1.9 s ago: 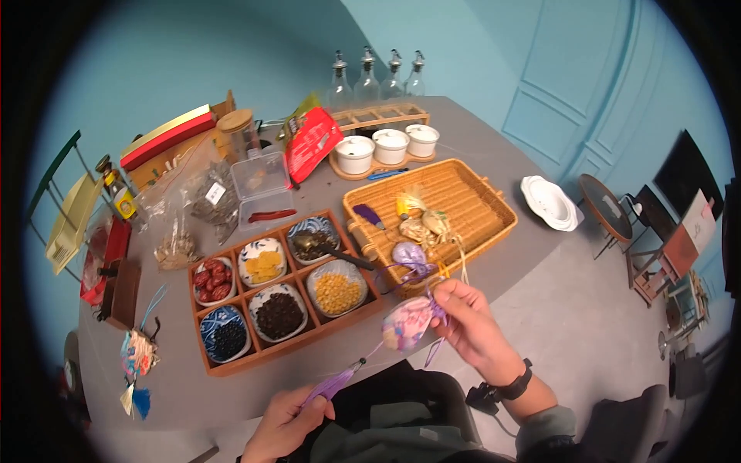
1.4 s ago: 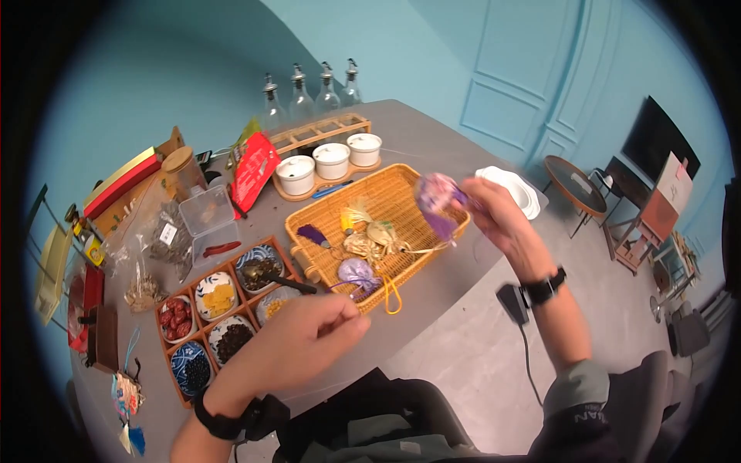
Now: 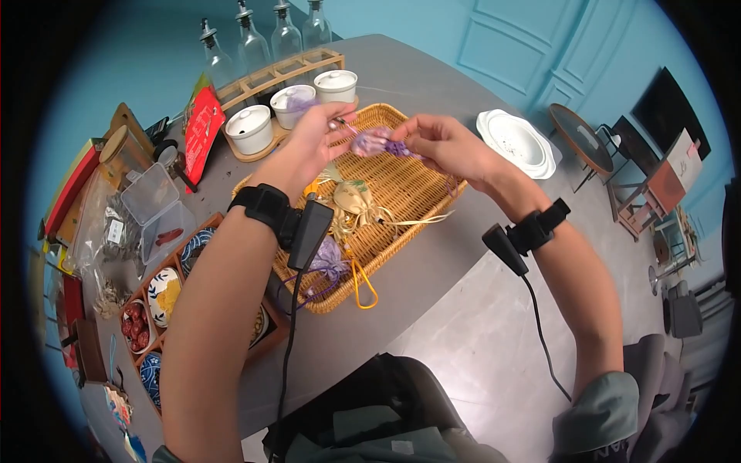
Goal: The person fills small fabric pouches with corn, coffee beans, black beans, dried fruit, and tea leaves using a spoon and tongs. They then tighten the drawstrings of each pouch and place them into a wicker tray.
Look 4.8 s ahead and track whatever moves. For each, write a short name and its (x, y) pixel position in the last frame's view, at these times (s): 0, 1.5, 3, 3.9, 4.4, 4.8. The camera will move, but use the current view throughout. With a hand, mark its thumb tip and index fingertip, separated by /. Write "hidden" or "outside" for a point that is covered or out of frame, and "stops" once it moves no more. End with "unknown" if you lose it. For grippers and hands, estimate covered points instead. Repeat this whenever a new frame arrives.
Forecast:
pink and purple floral pouch: (374, 142) hidden (202, 341) stops
beige pouch with red and blue print: (119, 405) (115, 410) outside (232, 442) (220, 438) (222, 437)
brass spoon with black handle: (224, 270) (224, 270) (224, 270) (224, 270) (221, 263) (203, 241)
left hand: (344, 102)/(354, 106) (126, 429)/(120, 423) outside/(204, 451) (231, 457)/(204, 429) (227, 457)/(190, 425) (227, 456)/(191, 425)
right hand: (402, 142)/(393, 144) (211, 459)/(209, 453) outside (196, 386)/(188, 375) (229, 290)/(226, 275) (206, 263)/(212, 248)

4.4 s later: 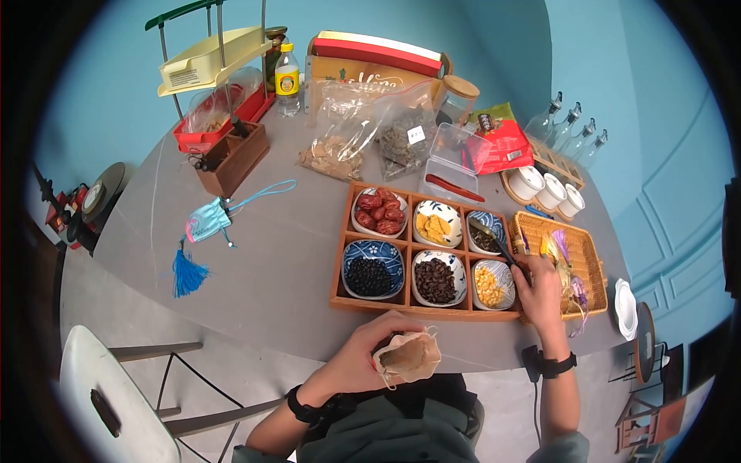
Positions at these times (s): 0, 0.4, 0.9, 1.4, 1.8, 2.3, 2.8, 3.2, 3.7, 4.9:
brass spoon with black handle: (500, 247) (512, 227) (458, 199) (436, 205) (427, 208) (431, 208) (467, 322) (454, 359) (486, 296) (431, 220)
dried red date: hidden hidden hidden (391, 204) (390, 203) (398, 198) (429, 326) (403, 361) hidden hidden
right hand: (518, 269)/(521, 260) (539, 248)/(538, 242) (471, 205)/(470, 197) (465, 211)/(463, 206) (457, 207)/(451, 211) (471, 209)/(464, 212) (527, 305)/(518, 307) (499, 373)/(499, 364) (534, 320)/(537, 307) (461, 227)/(459, 227)

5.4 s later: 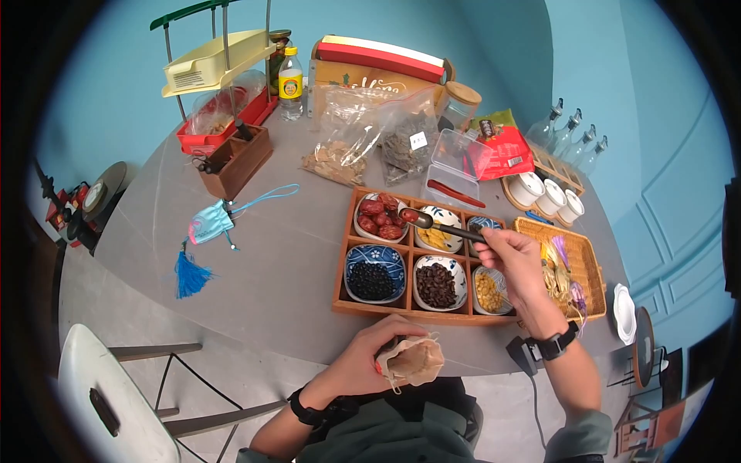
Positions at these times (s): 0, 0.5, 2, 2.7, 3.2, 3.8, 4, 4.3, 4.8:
brass spoon with black handle: (445, 228) (475, 342) (412, 220) (435, 220) (422, 213) (421, 218) (433, 215) (440, 212) (436, 207)
dried red date: (410, 215) (437, 347) (407, 358) stops
right hand: (488, 232)/(480, 238) (530, 328)/(523, 329) (448, 236)/(445, 225) (466, 229)/(470, 222) (459, 235)/(460, 230) (433, 220)/(448, 218) (443, 208)/(450, 204) (461, 197)/(466, 201) (465, 201)/(465, 208)

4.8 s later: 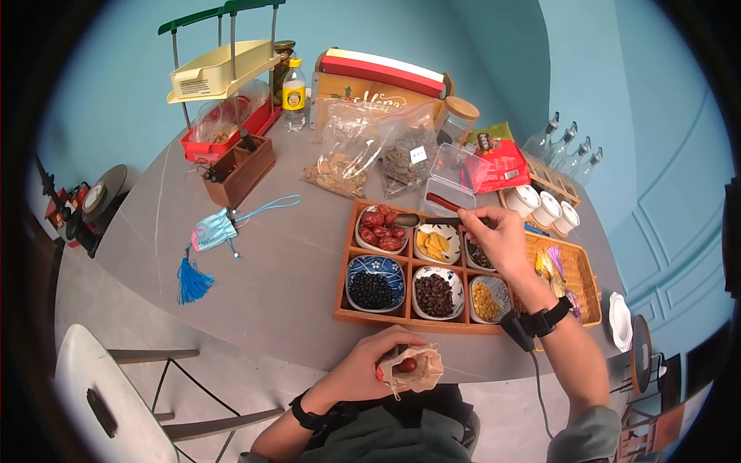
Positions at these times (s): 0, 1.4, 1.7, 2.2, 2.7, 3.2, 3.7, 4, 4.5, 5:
beige pouch with red and blue print: (411, 369) (402, 361) (401, 349) (401, 346) (404, 349) (406, 352) (411, 372) (410, 382) (418, 371) (400, 376)
brass spoon with black handle: (434, 220) (460, 366) (496, 286) (473, 276) stops
left hand: (418, 384)/(425, 343) (420, 383)/(425, 341) (418, 373)/(420, 346) (419, 361)/(426, 339) (406, 349)/(415, 349) (411, 349)/(413, 358) (395, 348)/(376, 361) (380, 356)/(363, 384) (354, 345)/(344, 383) (361, 354)/(342, 391)
right hand: (463, 214)/(462, 221) (502, 385)/(510, 378) (524, 314)/(529, 306) (496, 305)/(497, 296) (493, 308)/(497, 299) (430, 365)/(433, 354) (448, 364)/(455, 370) (461, 372)/(468, 392) (490, 353)/(493, 377) (466, 366)/(465, 379)

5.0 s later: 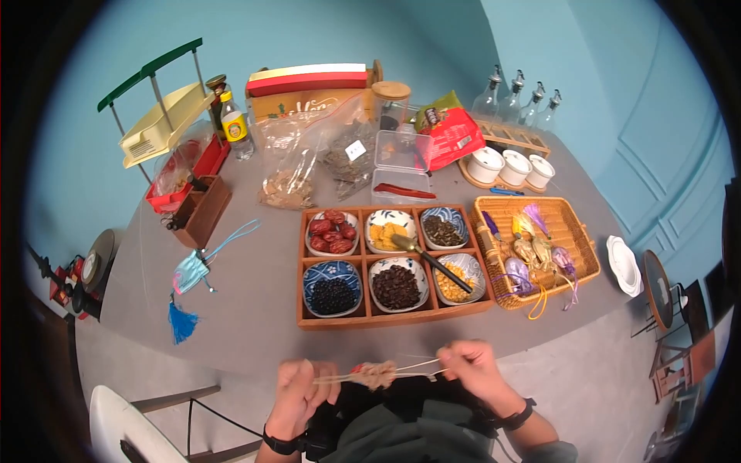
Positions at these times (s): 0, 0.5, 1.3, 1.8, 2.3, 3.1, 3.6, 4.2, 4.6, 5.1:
beige pouch with red and blue print: (374, 375) (400, 403) (589, 328) (572, 194) (538, 238) (526, 255) stops
light blue pouch with blue tassel: (191, 272) (191, 272) (191, 272) (191, 272) (191, 272) (191, 272) (191, 272) (191, 272) (194, 270) (224, 327)
left hand: (310, 361)/(309, 398) (398, 404)/(382, 423) (439, 420)/(447, 410) (550, 301)/(541, 276) (523, 189)/(518, 203) (523, 182)/(509, 190) (543, 380)/(548, 353) (219, 305)/(221, 294) (193, 282)/(186, 257) (216, 337)/(218, 327)
right hand: (438, 355)/(442, 368) (400, 408)/(394, 390) (603, 320)/(602, 314) (591, 203)/(582, 204) (560, 242)/(556, 244) (560, 291)/(554, 270) (496, 403)/(497, 384) (388, 401)/(381, 394) (394, 389)/(387, 383) (392, 401)/(381, 390)

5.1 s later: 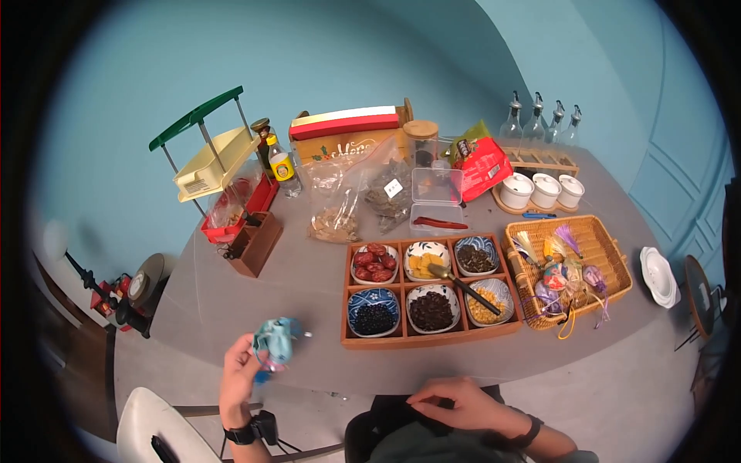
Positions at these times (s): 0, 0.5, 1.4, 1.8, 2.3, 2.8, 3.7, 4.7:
light blue pouch with blue tassel: (274, 341) (427, 406) (434, 421) (428, 408) (430, 414) (432, 416) (427, 421) (412, 397)
left hand: (267, 349)/(269, 341) (410, 411)/(424, 398) (439, 441)/(446, 415) (441, 438)/(445, 402) (446, 441)/(450, 403) (435, 448)/(456, 400) (427, 449)/(448, 421) (426, 424)/(429, 390)
right hand: (418, 411)/(410, 401) (446, 405)/(441, 381) (461, 404)/(448, 390) (457, 408)/(459, 389) (448, 423)/(444, 411) (433, 439)/(436, 417) (480, 413)/(470, 416) (479, 348)/(479, 339)

